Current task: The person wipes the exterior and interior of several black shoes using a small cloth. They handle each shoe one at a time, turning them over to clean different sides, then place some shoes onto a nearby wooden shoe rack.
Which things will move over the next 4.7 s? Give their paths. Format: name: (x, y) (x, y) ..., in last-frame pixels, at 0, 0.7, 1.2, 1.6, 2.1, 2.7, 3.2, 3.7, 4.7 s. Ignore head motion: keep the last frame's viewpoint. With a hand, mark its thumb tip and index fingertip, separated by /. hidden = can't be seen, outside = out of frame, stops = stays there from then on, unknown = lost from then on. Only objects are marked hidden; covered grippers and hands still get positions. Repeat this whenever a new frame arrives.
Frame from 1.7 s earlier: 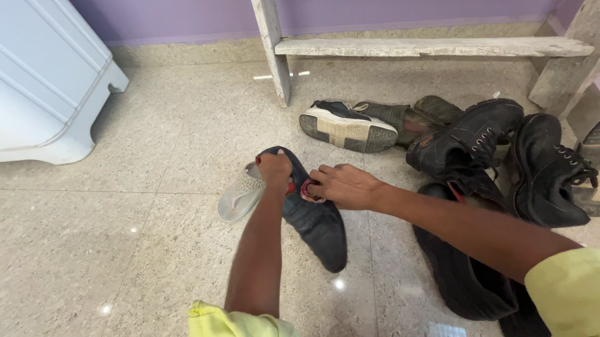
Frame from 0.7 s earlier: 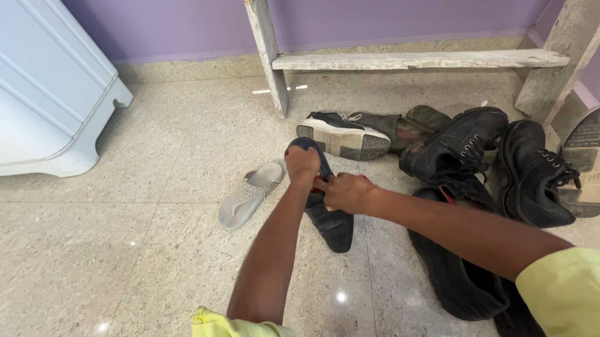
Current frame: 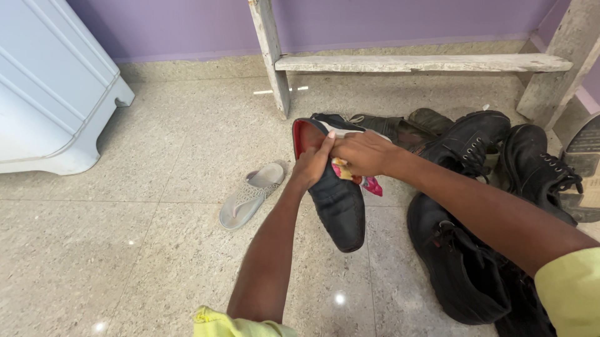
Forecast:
black loafer with red lining: (331, 185) (323, 184) (328, 175) (323, 162) (331, 165) (324, 165) (315, 160) (313, 158) (309, 158)
small pink and yellow patterned cloth: (354, 176) (333, 171) (339, 154) (333, 162) (338, 150) (329, 154) (327, 165) (330, 185) (345, 177)
left hand: (330, 134)/(324, 148) (323, 146)/(313, 153) (321, 144)/(321, 151) (313, 132)/(319, 141) (317, 129)/(323, 140) (323, 128)/(313, 143) (319, 133)/(308, 142) (313, 133)/(299, 140) (308, 132)/(289, 137)
right hand: (347, 167)/(337, 159) (341, 174)/(338, 162) (344, 156)/(338, 144) (343, 163)/(333, 153) (351, 154)/(337, 144) (347, 157)/(329, 142) (343, 163)/(328, 153) (348, 174)/(326, 171) (353, 179)/(341, 174)

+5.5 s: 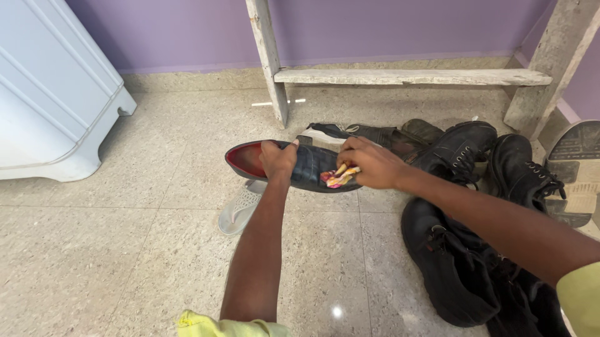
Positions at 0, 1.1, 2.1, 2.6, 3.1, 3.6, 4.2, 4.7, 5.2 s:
black loafer with red lining: (300, 166) (309, 170) (316, 172) (319, 175) (322, 172) (307, 167) (302, 171) (297, 168) (310, 162)
small pink and yellow patterned cloth: (339, 176) (340, 161) (343, 167) (332, 169) (336, 161) (335, 183) (354, 176) (350, 171) (355, 157)
left hand: (296, 142)/(276, 146) (304, 146)/(285, 154) (312, 146)/(299, 152) (313, 149)/(306, 150) (307, 149)/(302, 149) (290, 146)/(285, 148) (283, 149)/(279, 152) (279, 151)/(272, 154) (288, 154)/(289, 157)
right hand: (353, 175)/(340, 170) (344, 167)/(339, 150) (349, 181)/(329, 165) (340, 172)/(326, 154) (347, 171)/(328, 154) (349, 178)/(330, 181) (357, 170)/(355, 174) (359, 171)/(352, 173) (356, 160)/(363, 143)

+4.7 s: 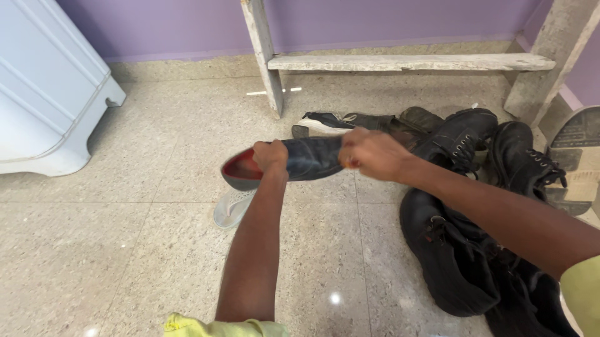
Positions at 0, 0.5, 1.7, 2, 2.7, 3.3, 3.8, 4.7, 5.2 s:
black loafer with red lining: (294, 160) (308, 154) (312, 157) (319, 156) (316, 155) (316, 157) (320, 163) (325, 174) (322, 176)
small pink and yellow patterned cloth: (349, 163) (353, 149) (325, 176) (349, 169) (346, 170) (334, 178) (344, 162) (338, 161) (332, 172)
left hand: (275, 143)/(269, 147) (285, 146)/(286, 149) (297, 144)/(289, 149) (302, 137)/(290, 143) (294, 136)/(287, 140) (299, 137)/(291, 139) (302, 138)/(297, 141) (312, 139)/(308, 138) (315, 140)/(311, 139)
right hand: (358, 162)/(350, 165) (354, 151)/(361, 133) (326, 178)/(316, 154) (350, 181)/(342, 154) (345, 183)/(340, 162) (340, 173)/(329, 156) (343, 171)/(336, 152) (339, 172)/(329, 150) (342, 177)/(333, 158)

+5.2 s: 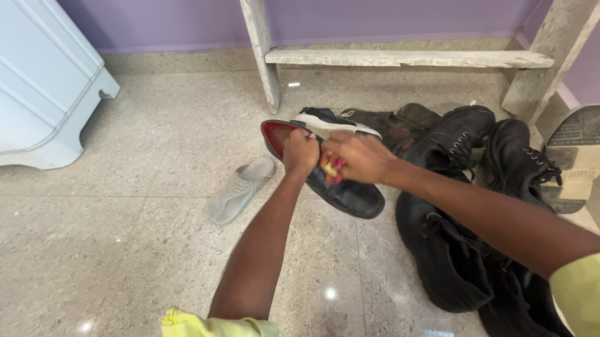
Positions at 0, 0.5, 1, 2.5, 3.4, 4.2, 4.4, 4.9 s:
black loafer with red lining: (322, 172) (326, 170) (324, 164) (342, 171) (333, 169) (309, 140) (311, 142) (316, 150)
small pink and yellow patterned cloth: (332, 168) (341, 164) (340, 160) (352, 141) (370, 162) (331, 170) (327, 174) (348, 146)
left hand: (314, 135)/(310, 134) (315, 134)/(309, 135) (329, 137)/(318, 138) (340, 154)/(342, 140) (330, 170)/(331, 173) (325, 153)/(329, 162) (315, 159)/(310, 163) (299, 164)/(293, 160)
right hand: (342, 173)/(333, 154) (339, 174)/(332, 150) (350, 164)/(337, 146) (350, 146)/(352, 121) (380, 150)/(364, 145) (342, 174)/(336, 160) (341, 176)/(330, 162) (356, 153)/(354, 131)

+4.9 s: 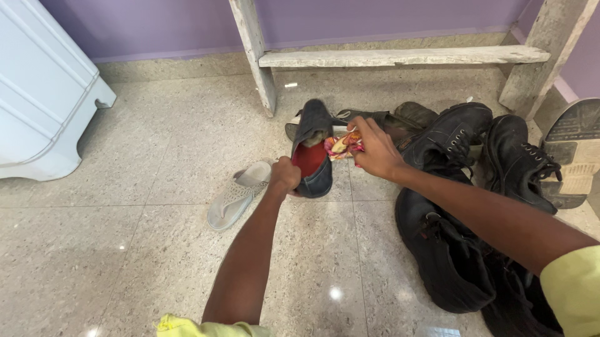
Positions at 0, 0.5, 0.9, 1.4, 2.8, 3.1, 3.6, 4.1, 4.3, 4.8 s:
black loafer with red lining: (312, 150) (316, 137) (316, 136) (331, 140) (321, 152) (323, 155) (334, 154) (345, 175) (352, 173) (346, 173)
small pink and yellow patterned cloth: (343, 146) (327, 165) (319, 178) (316, 180) (340, 169) (329, 173) (348, 154) (371, 149) (361, 123) (345, 144)
left hand: (294, 165)/(289, 160) (300, 154)/(297, 153) (301, 154)/(297, 153) (307, 159)/(312, 159) (306, 161)/(307, 159) (305, 157)/(302, 156) (314, 130)/(307, 143) (332, 137)/(335, 153) (348, 149)/(345, 158) (340, 149)/(345, 151)
right hand: (352, 153)/(349, 130) (328, 169)/(324, 160) (327, 182)/(314, 172) (327, 177)/(309, 171) (329, 164)/(329, 159) (320, 164)/(321, 160) (334, 131)/(338, 142) (344, 129)/(346, 138) (353, 124)/(358, 129) (341, 136)/(329, 125)

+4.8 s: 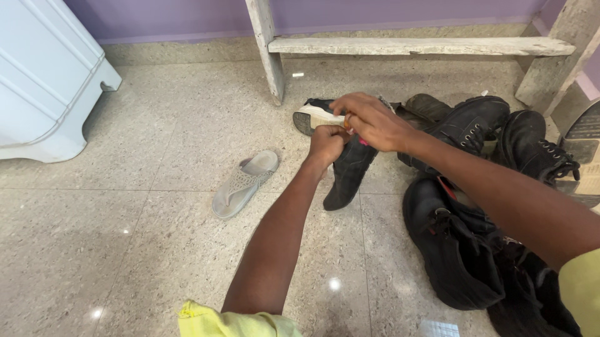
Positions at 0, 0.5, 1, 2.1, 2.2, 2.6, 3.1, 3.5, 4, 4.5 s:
black loafer with red lining: (353, 161) (348, 159) (338, 154) (338, 160) (336, 156) (336, 156) (336, 154) (335, 154) (336, 156) (335, 159)
small pink and yellow patterned cloth: (354, 131) (347, 116) (333, 160) (334, 139) (334, 137) (335, 136) (332, 131) (332, 126) (331, 138) hidden
left hand: (348, 136)/(352, 138) (335, 118)/(343, 131) (323, 101)/(337, 124) (326, 99)/(338, 122) (324, 98)/(337, 125) (324, 96)/(338, 119) (322, 96)/(335, 116) (322, 96)/(334, 122) stops
right hand: (350, 122)/(338, 110) (350, 124)/(344, 105) (348, 153)/(325, 147) (344, 147)/(327, 147) (347, 137)/(332, 130) (347, 134)/(333, 129) (345, 129)/(333, 121) (343, 127)/(332, 120) (344, 135)/(331, 128) (345, 142)/(331, 142)

